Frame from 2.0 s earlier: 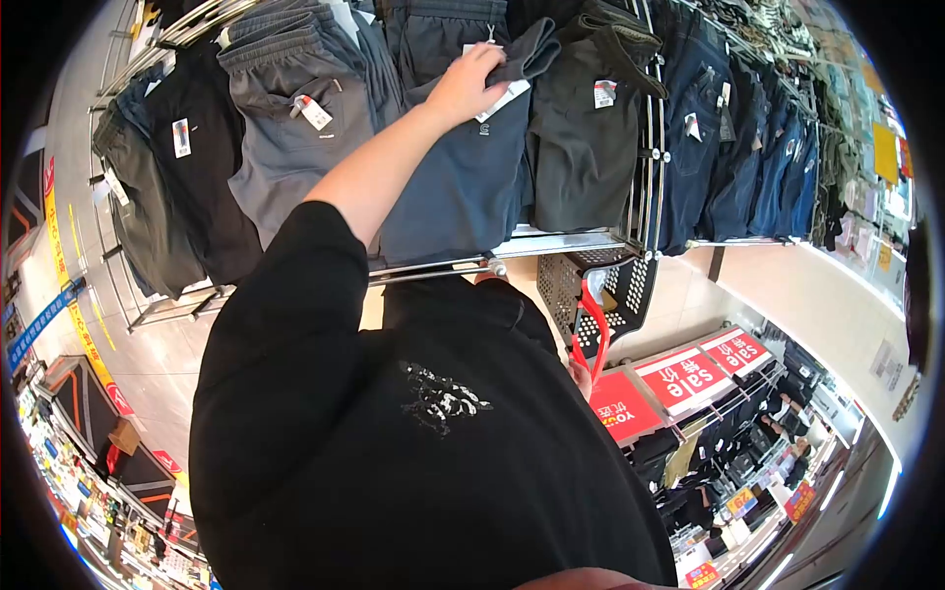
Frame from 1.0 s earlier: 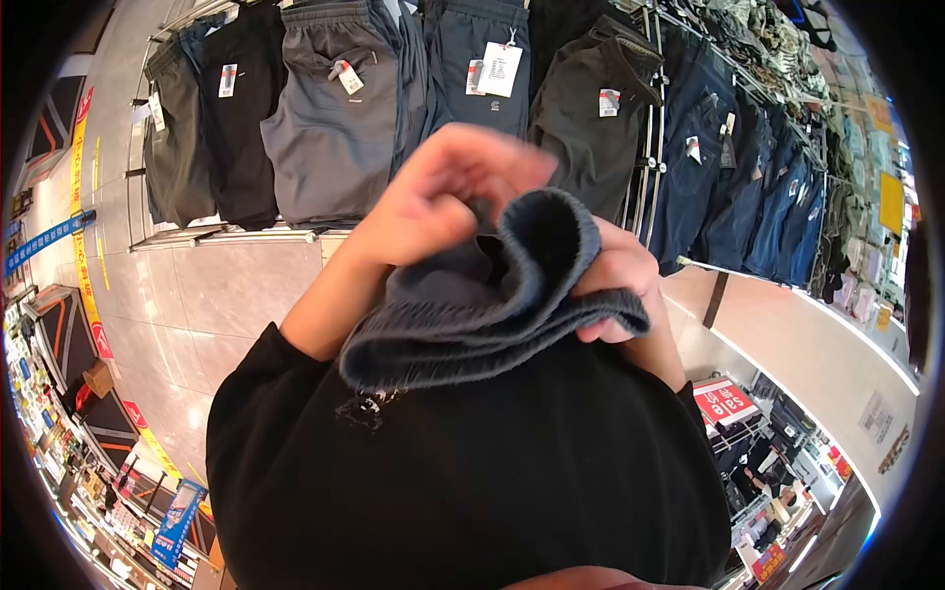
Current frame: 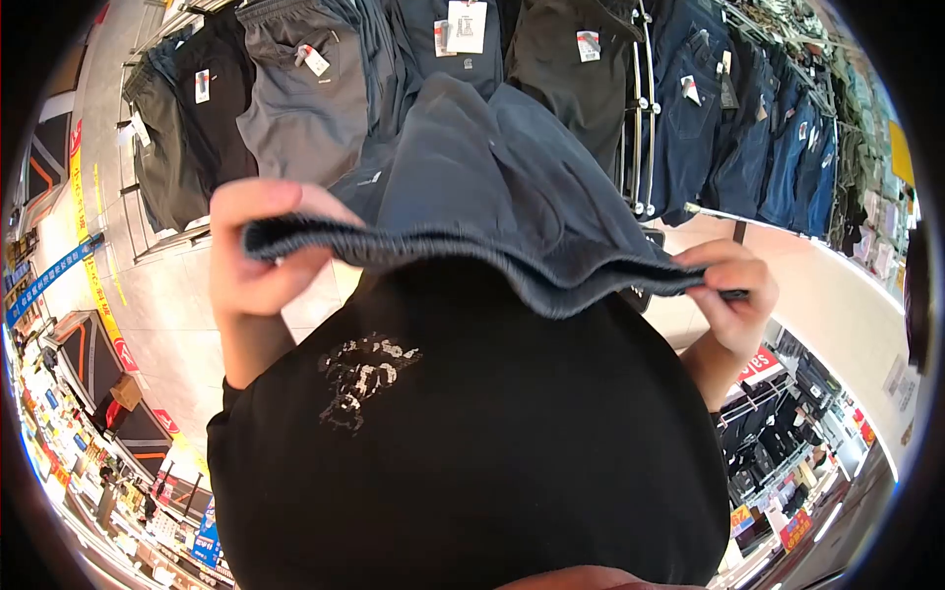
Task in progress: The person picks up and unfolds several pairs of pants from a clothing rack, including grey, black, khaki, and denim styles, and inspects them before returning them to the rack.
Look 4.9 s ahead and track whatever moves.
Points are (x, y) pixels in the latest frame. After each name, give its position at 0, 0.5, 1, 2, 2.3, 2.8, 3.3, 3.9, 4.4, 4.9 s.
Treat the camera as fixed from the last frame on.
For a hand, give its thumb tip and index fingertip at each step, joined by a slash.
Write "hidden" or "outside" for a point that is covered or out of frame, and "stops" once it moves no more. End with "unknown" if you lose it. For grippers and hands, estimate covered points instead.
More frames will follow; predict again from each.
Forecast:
dark blue-grey pants: (487, 199) (473, 229) (488, 163) (613, 202) (575, 57) (599, 255) (595, 157) (511, 104) (438, 91) (435, 84)
black shopping cart with red handle: (608, 252) (608, 252) (608, 252) (608, 252) (608, 252) (608, 252) (608, 252) (608, 252) (608, 252) (576, 249)
left hand: (326, 260)/(295, 194) (338, 300)/(284, 287) (333, 142)/(292, 99) outside outside (580, 265)/(615, 221) (481, 217)/(503, 152) (435, 157)/(437, 144) (428, 129)/(422, 105) (432, 150)/(429, 115)
right hand: (684, 290)/(706, 276) (655, 314)/(671, 304) (727, 215)/(750, 200) (776, 54)/(742, 15) (773, 2)/outside (626, 267)/(620, 188) (664, 134)/(654, 88) (519, 41)/(508, 8) (421, 20)/(425, 7) (566, 274)/(593, 265)

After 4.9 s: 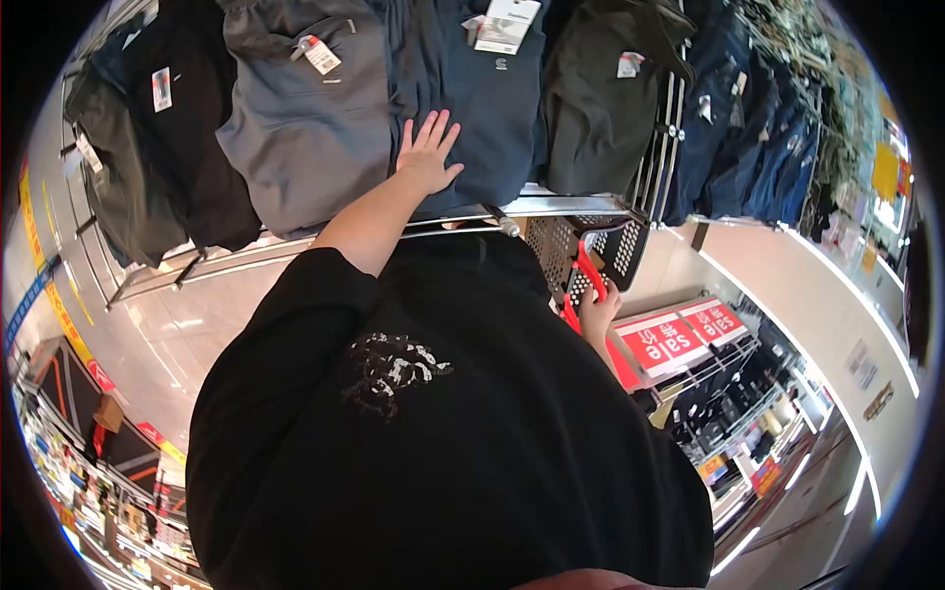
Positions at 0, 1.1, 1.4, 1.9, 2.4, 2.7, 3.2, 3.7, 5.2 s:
grey pants: (307, 118) (307, 118) (307, 118) (307, 118) (290, 132) (290, 129) (257, 194) (228, 323) (346, 363)
black shopping cart with red handle: (591, 258) (547, 265) (487, 272) (429, 287) (450, 282) (451, 283) (403, 339) stops
left hand: (461, 166)/(456, 124) (316, 279)/(316, 271) (225, 225)/(216, 205) (263, 148)/(272, 140) (235, 10)/(202, 5) (242, 20)/(226, 4) (219, 207)/(209, 197) (173, 396)/(143, 361) (151, 301)/(150, 298)
right hand: (587, 288)/(610, 279) (542, 285)/(544, 295) (481, 303)/(485, 313) (407, 324)/(415, 331) (410, 322)/(420, 327) (409, 325)/(420, 328) (448, 303)/(468, 290) (201, 396)/(195, 364) outside

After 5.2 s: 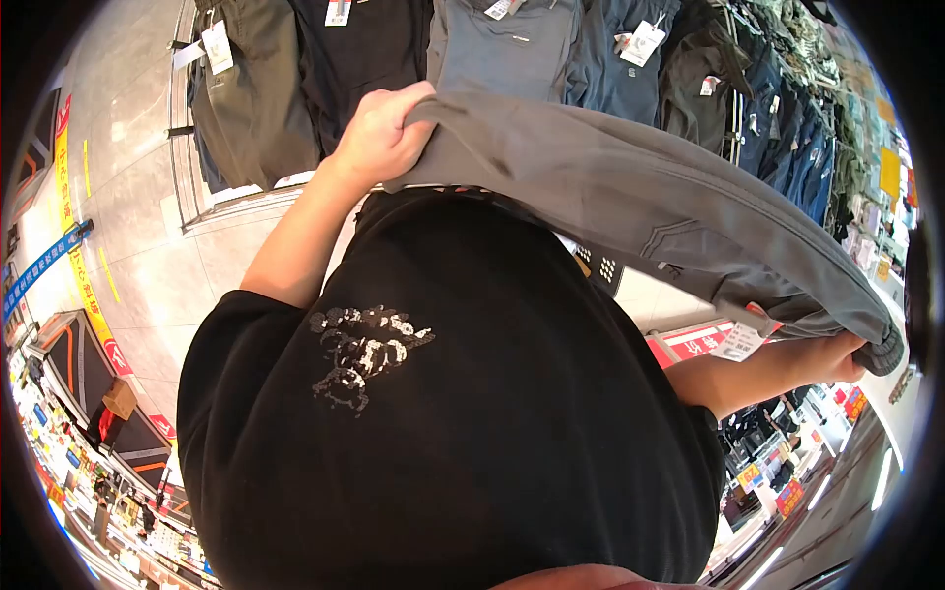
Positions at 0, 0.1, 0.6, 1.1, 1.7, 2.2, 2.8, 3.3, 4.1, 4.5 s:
grey pants: (650, 206) (650, 204) (629, 115) (487, 88) (487, 61) (487, 61) (487, 61) (487, 61) (487, 61) hidden
black shopping cart with red handle: (601, 268) (601, 268) (601, 268) (601, 268) (601, 268) (601, 268) (563, 246) (630, 308) (717, 303) (733, 329)
left hand: (429, 115)/(438, 108) (425, 129)/(436, 118) (442, 154)/(435, 159) (433, 134)/(424, 143) (298, 113)/(274, 99) (281, 118)/(258, 90) (307, 98)/(293, 78) (568, 310)/(587, 305) (660, 289)/(655, 285) (697, 297)/(695, 292)
right hand: (873, 325)/(878, 316) (872, 328)/(872, 327) (775, 26)/outside (448, 19)/(445, 3) (484, 124)/(481, 105) (520, 199)/(529, 193) (525, 304)/(552, 304) (547, 317)/(545, 322) (655, 306)/(653, 311) (686, 309)/(681, 312)

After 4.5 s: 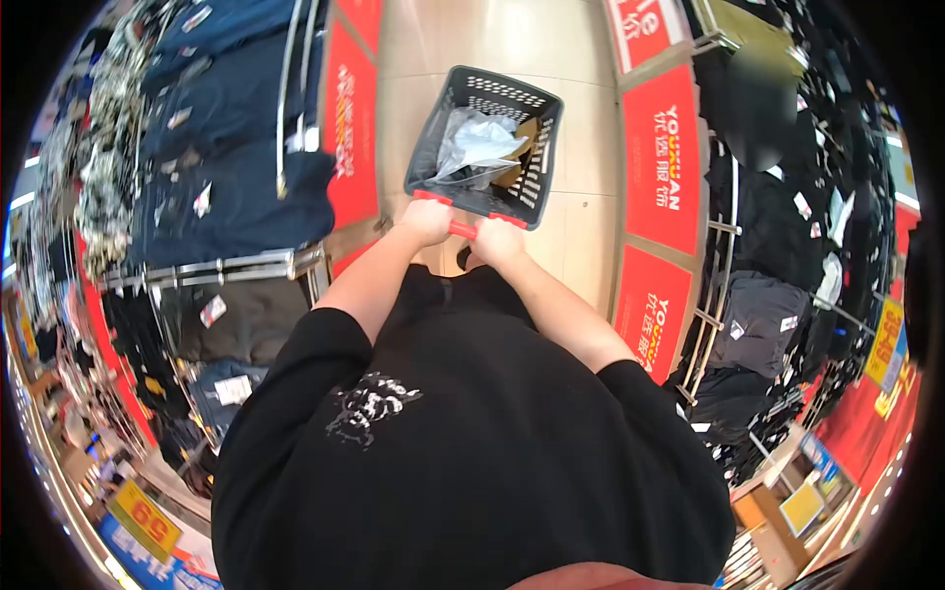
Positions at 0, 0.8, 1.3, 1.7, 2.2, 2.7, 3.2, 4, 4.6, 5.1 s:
black shopping cart with red handle: (487, 145) (545, 13) outside outside outside outside outside outside outside outside
left hand: (446, 228)/(441, 227) (513, 52)/(508, 54) outside outside outside outside outside outside outside outside
right hand: (472, 244)/(483, 240) (537, 66)/(545, 73) (585, 1)/(590, 7) outside outside outside outside outside outside outside

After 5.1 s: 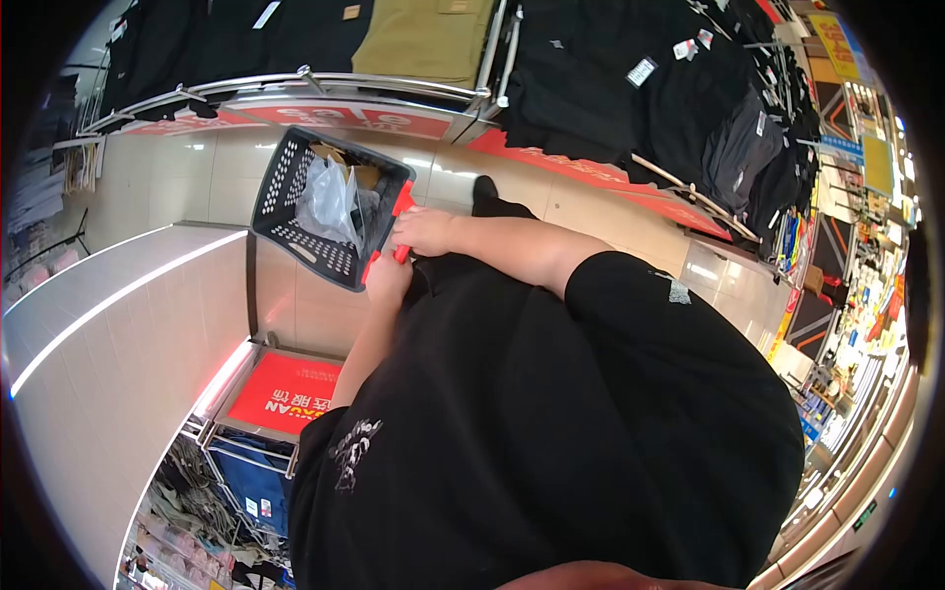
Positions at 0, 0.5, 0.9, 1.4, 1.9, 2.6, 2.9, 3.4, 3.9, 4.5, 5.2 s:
black pants: (771, 192) (771, 192) (771, 192) (771, 192) (771, 192) (771, 192) (771, 192) (771, 192) (777, 206) (784, 207) (812, 253)
black shopping cart with red handle: (334, 204) (458, 196) (543, 228) (640, 289) (689, 290) (728, 327) (726, 310) (762, 281) (783, 275) stops
left hand: (404, 254)/(397, 261) (464, 267)/(454, 275) (516, 281)/(504, 290) (611, 316)/(602, 320) (648, 327)/(639, 332) (700, 314)/(692, 318) (697, 316)/(690, 318) (735, 298)/(737, 290) (746, 278)/(748, 268) (772, 250)/(771, 242) (835, 267)/(835, 247)
right hand: (411, 250)/(403, 245) (482, 256)/(470, 256) (548, 265)/(530, 264) (617, 309)/(612, 306) (672, 313)/(664, 311) (759, 286)/(756, 285) (786, 265)/(782, 262) (805, 179)/(803, 174) (808, 176)/(806, 173) (812, 176)/(815, 174) (839, 274)/(844, 263)

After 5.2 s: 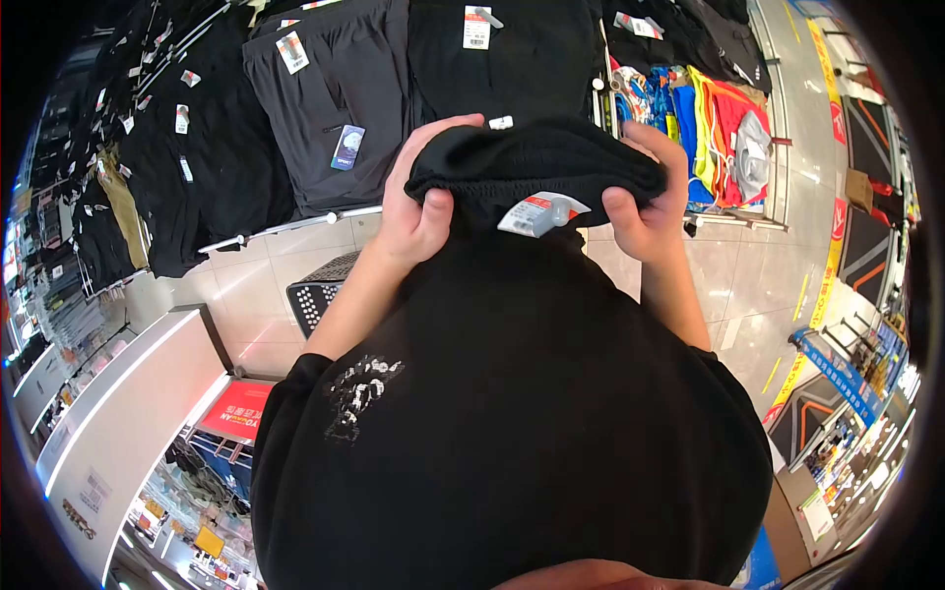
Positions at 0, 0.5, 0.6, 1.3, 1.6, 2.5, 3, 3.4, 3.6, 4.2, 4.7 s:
black pants: (534, 165) (558, 180) (553, 182) (519, 180) (500, 165) (599, 163) (642, 158) (658, 180) (663, 154) (671, 174) (632, 104)
left hand: (468, 195)/(447, 121) (502, 246)/(495, 201) (504, 242)/(505, 202) (490, 205)/(485, 170) (422, 149)/(426, 145) (486, 150)/(479, 171) (481, 169)/(486, 166) (467, 164)/(466, 158) (488, 188)/(490, 175) (433, 141)/(439, 121) (437, 119)/(429, 100)
right hand: (601, 192)/(627, 128) (628, 220)/(653, 182) (628, 228)/(649, 189) (582, 210)/(584, 158) (574, 210)/(603, 187) (680, 62)/(647, 49) (799, 114)/(744, 62) (856, 155)/(823, 109) (844, 136)/(815, 99) (884, 210)/(872, 165) (791, 64)/(775, 40)

